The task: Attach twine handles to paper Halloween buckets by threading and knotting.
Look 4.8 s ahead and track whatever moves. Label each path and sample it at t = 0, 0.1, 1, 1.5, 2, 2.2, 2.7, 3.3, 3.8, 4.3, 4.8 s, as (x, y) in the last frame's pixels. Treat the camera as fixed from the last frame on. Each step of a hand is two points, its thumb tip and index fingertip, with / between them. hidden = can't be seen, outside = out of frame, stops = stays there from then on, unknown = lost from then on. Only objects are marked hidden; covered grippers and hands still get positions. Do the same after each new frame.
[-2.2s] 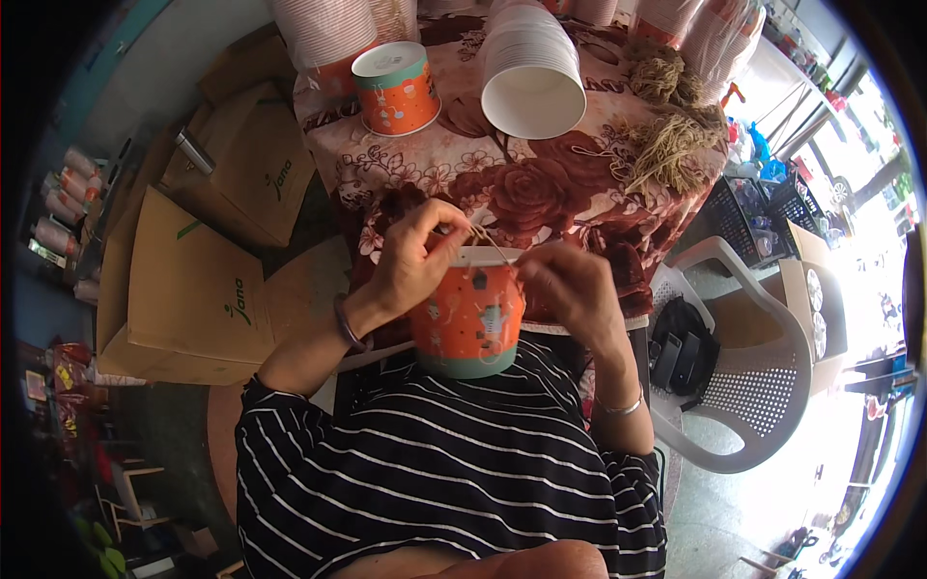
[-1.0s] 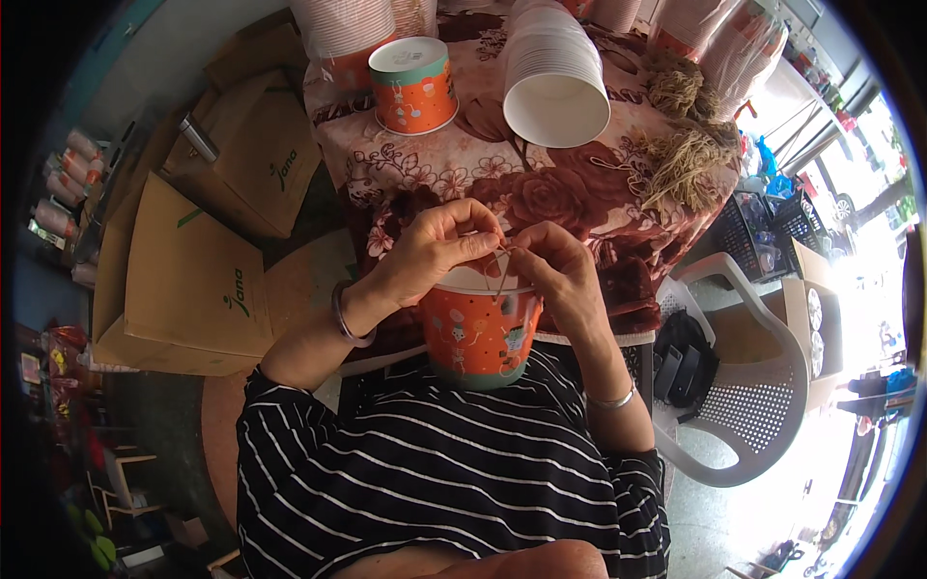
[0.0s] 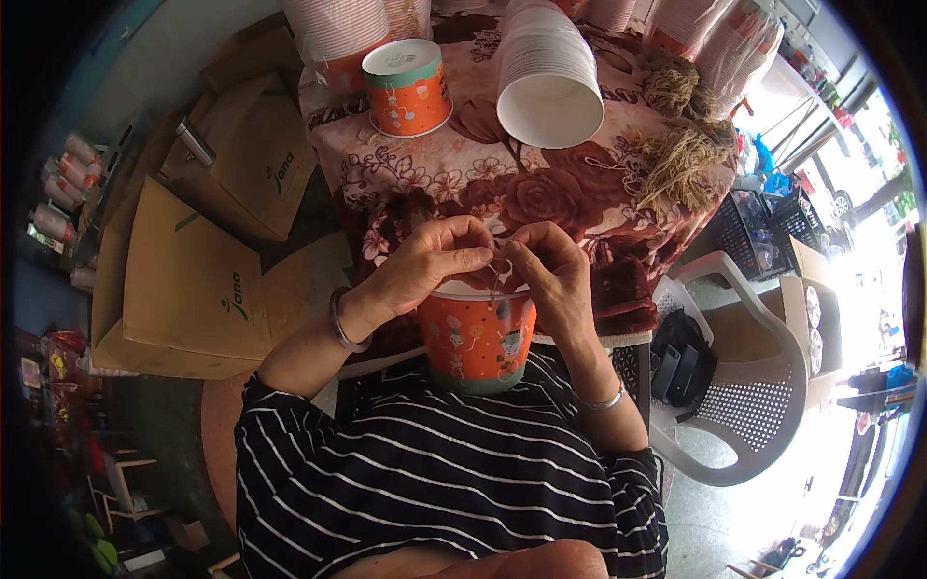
left hand: (493, 250)/(497, 250) (493, 252)/(497, 252) (492, 245)/(494, 244) (490, 243)/(491, 240) (485, 236)/(487, 232) (485, 234)/(488, 233) (495, 243)/(495, 240) (495, 250)/(502, 246) stops
right hand: (513, 243)/(511, 244) (514, 245)/(512, 247) (522, 237)/(507, 244) (503, 255)/(503, 261) (505, 251)/(505, 256) stops

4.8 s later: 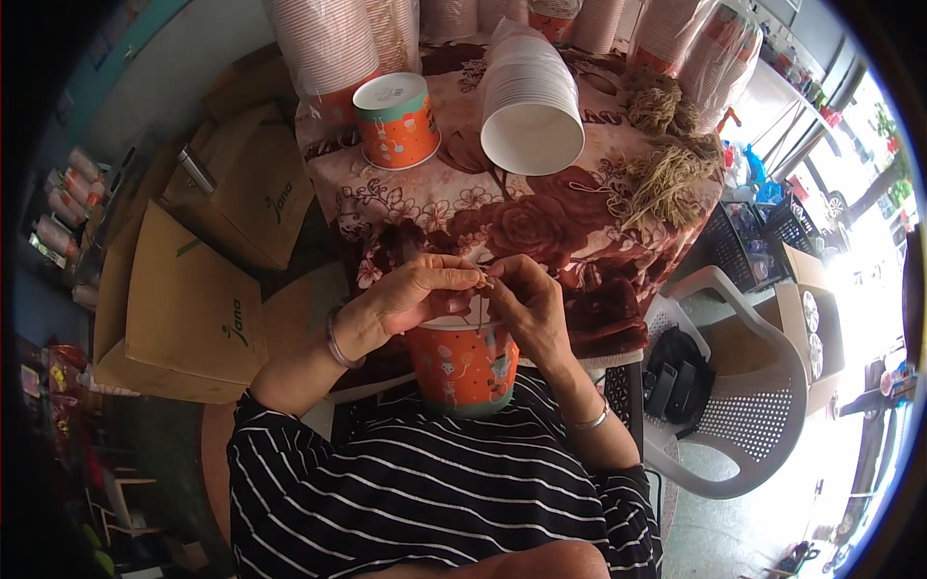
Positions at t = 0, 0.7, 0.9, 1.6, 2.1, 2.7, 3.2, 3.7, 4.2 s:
piece of jute twine: (481, 301) (488, 301) (492, 301) stops
left hand: (472, 271)/(483, 276) (479, 274)/(491, 273) (482, 276)/(493, 274) (496, 287)/(505, 284) (492, 288)/(502, 282) (496, 284)/(503, 283) (493, 282)/(499, 282) (491, 275)/(497, 279) (490, 274)/(497, 278)
right hand: (487, 282)/(489, 277) (498, 278)/(497, 271) (508, 272)/(506, 269) (523, 275)/(517, 273) stops

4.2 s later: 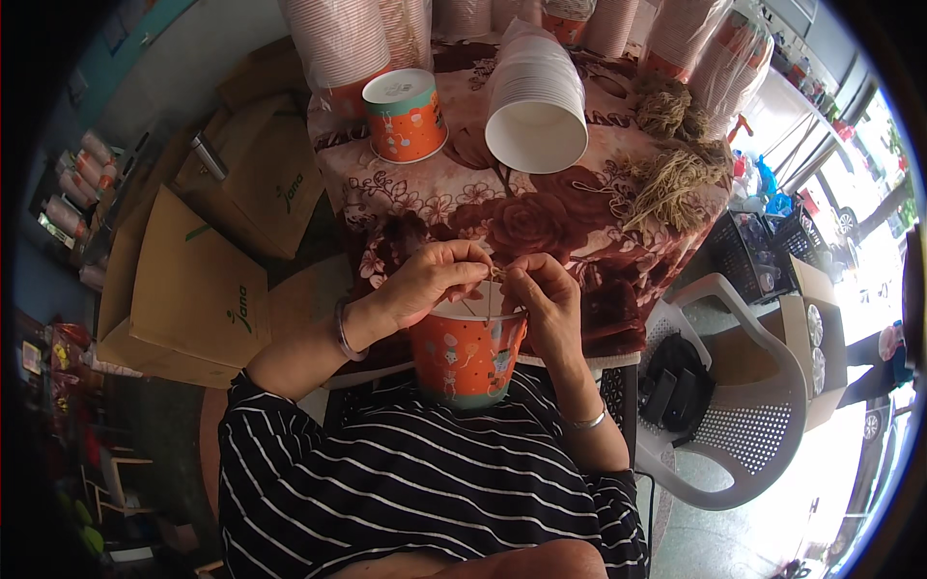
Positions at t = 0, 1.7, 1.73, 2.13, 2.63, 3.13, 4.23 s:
left hand: (485, 266)/(492, 270) (483, 272)/(491, 277) (484, 272)/(490, 277) (483, 272)/(491, 278) (489, 283)/(492, 291) (490, 282)/(488, 289) (501, 278)/(501, 272)

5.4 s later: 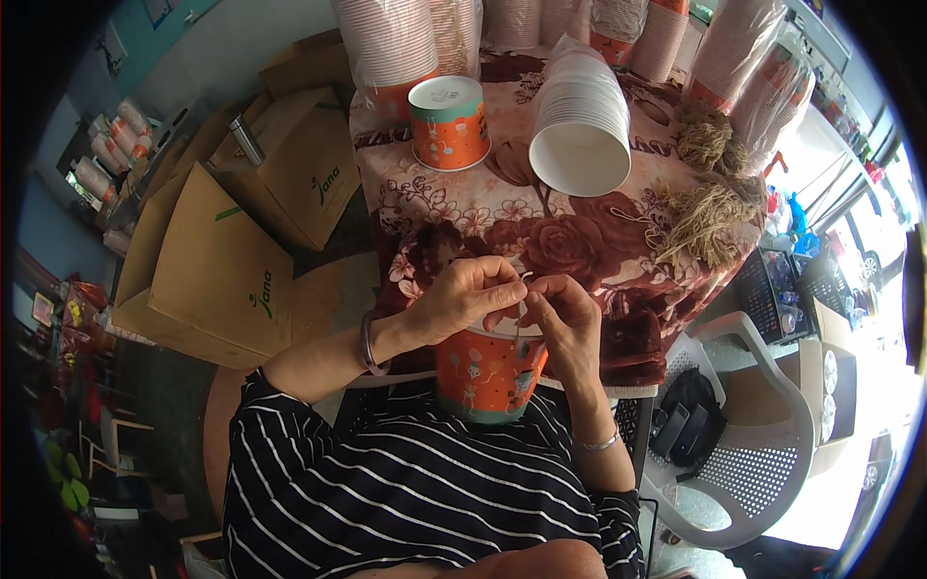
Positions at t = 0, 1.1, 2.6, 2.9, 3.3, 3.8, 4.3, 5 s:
orange Halloween paper bucket: (488, 366) (487, 365) (498, 369) (501, 369) (504, 369) (506, 365) (524, 349) (493, 374)
piece of jute twine: (521, 305) (524, 335) (528, 318) (532, 320) (534, 323) (538, 331) (563, 358) (503, 320)
left hand: (522, 290)/(522, 296) (525, 335)/(522, 328) (526, 330)/(526, 322) (529, 330)/(528, 322) (518, 338)/(523, 332) (521, 346)/(525, 338) (512, 388)/(525, 383) (434, 300)/(442, 294)
right hand: (532, 292)/(529, 291) (658, 276)/(653, 275) (542, 316)/(536, 312) (541, 314)/(539, 307) (548, 306)/(548, 306) (551, 317)/(556, 317) (596, 330)/(593, 325) (582, 332)/(573, 332)

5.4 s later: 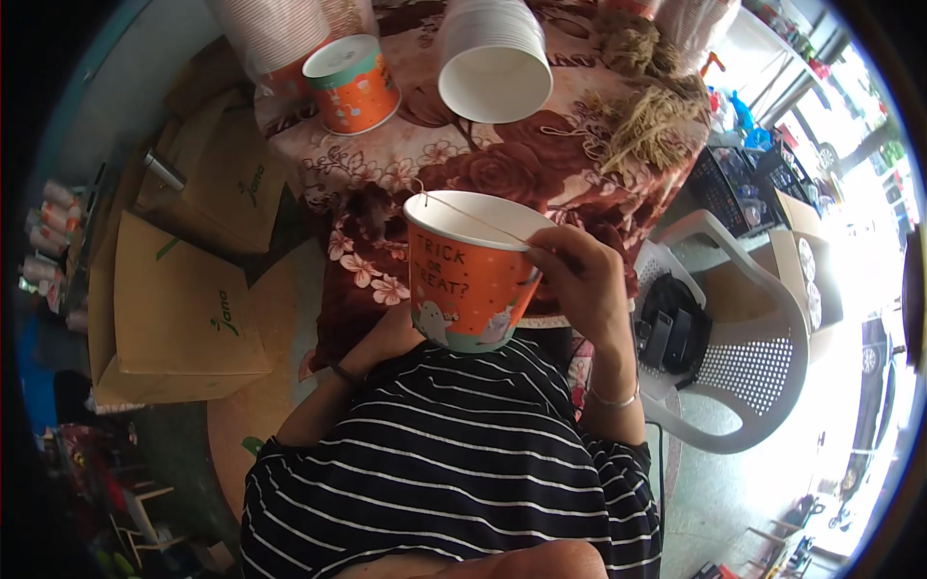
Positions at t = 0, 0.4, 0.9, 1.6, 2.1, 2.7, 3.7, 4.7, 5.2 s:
orange Halloween paper bucket: (471, 274) (478, 281) (460, 289) (470, 289) (486, 281) (469, 270) stops
piece of jute twine: (475, 219) (480, 227) (455, 244) (503, 252) (514, 238) (506, 256) (501, 275) (499, 269) (477, 232)
left hand: (441, 324)/(447, 304) (433, 327)/(436, 317) (423, 295)/(431, 281) (479, 269)/(481, 258) (491, 266)/(497, 252) (522, 281)/(531, 274) (499, 277)/(488, 286) (486, 274)/(483, 266) (457, 250)/(461, 235)
right hand: (533, 253)/(532, 244) (518, 248)/(519, 237) (491, 261)/(492, 254) (548, 237)/(535, 225) (562, 223)/(556, 204) (525, 240)/(515, 231) (516, 280)/(522, 273) (511, 273)/(514, 262) (537, 240)/(536, 246)

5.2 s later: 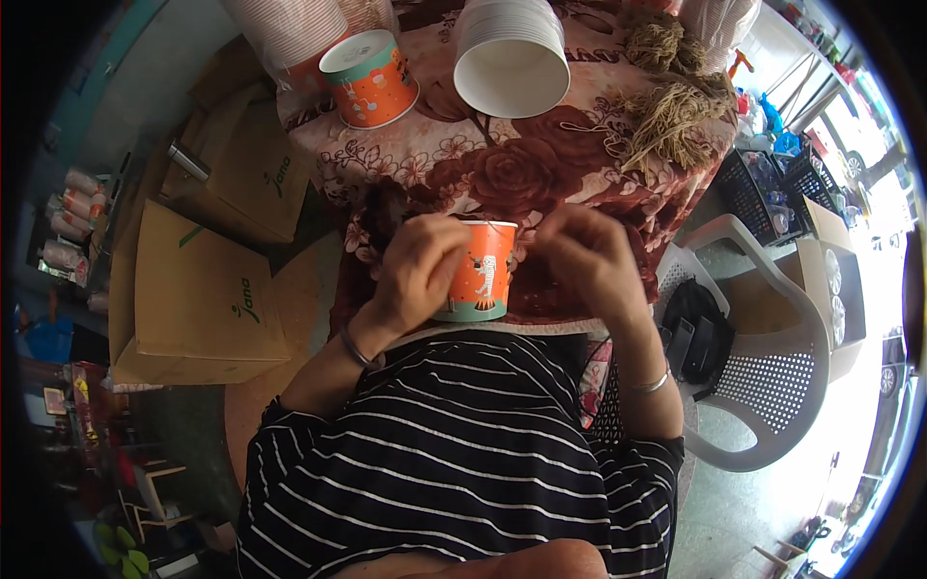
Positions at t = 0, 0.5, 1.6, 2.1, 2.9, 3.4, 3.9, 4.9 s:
orange Halloween paper bucket: (471, 271) (468, 281) (450, 307) (457, 306) (456, 308) (451, 303) (435, 305) (414, 302)
piece of jute twine: (484, 229) (441, 235) (478, 278) (488, 285) (492, 280) (506, 273) stops
left hand: (463, 247)/(467, 232) (458, 264)/(453, 260) (473, 282)/(469, 279) (483, 287)/(478, 282) (484, 273)/(480, 271) (498, 275)/(487, 267) (490, 275)/(495, 267) (485, 269)/(490, 270)
right hand: (544, 238)/(544, 245) (580, 204)/(578, 203) (508, 287)/(505, 266) (498, 299)/(505, 285) (503, 283)/(505, 268) (513, 273)/(513, 264) (500, 268)/(497, 256) (478, 309)/(506, 216)

